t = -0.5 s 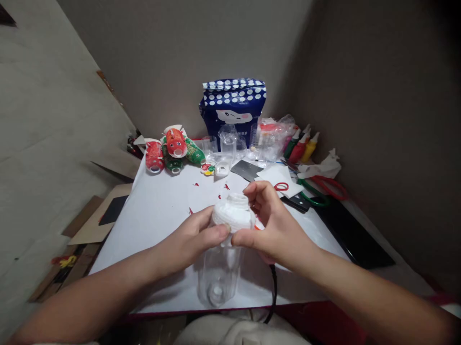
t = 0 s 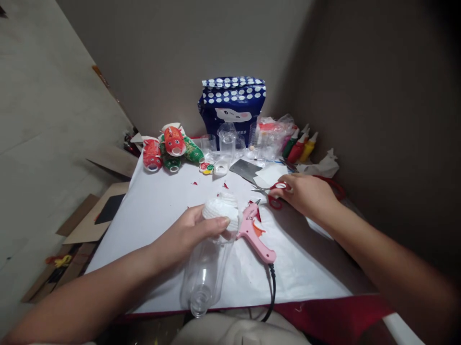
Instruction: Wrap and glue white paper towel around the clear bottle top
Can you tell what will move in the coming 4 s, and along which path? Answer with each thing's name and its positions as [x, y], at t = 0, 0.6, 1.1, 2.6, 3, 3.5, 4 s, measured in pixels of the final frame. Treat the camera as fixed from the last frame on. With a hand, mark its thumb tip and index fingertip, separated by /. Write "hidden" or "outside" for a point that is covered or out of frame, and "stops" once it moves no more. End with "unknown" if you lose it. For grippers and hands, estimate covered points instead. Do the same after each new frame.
clear plastic bottle with white paper towel top: [211, 249] [209, 252] [210, 258] [206, 260] [204, 263] [204, 264] [204, 229]
small red-handled scissors: [272, 195] [281, 184] [270, 223] [254, 219] [255, 220] [254, 218] [242, 241]
left hand: [228, 218]/[232, 224] [225, 221]/[231, 229] [218, 221]/[238, 227] [218, 213]/[235, 235] [215, 220]/[222, 243] [215, 223]/[232, 236] [217, 218]/[218, 199]
right hand: [273, 189]/[282, 189] [287, 188]/[292, 190] [272, 231]/[278, 238] [259, 224]/[268, 231] [263, 229]/[271, 235] [261, 223]/[268, 234] [246, 257]/[261, 263]

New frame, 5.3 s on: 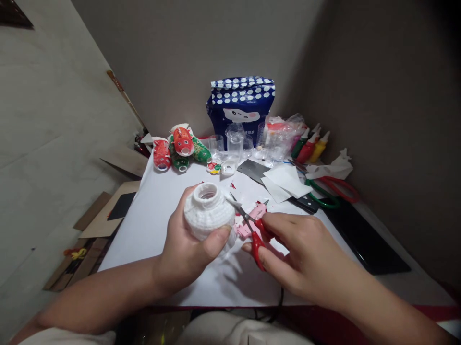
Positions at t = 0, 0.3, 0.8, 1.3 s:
left hand: [229, 222]/[217, 199] [232, 225]/[216, 200] [230, 230]/[214, 202] [230, 233]/[214, 203]
right hand: [258, 242]/[270, 252] [264, 246]/[274, 256] [264, 248]/[274, 252] [269, 242]/[274, 252]

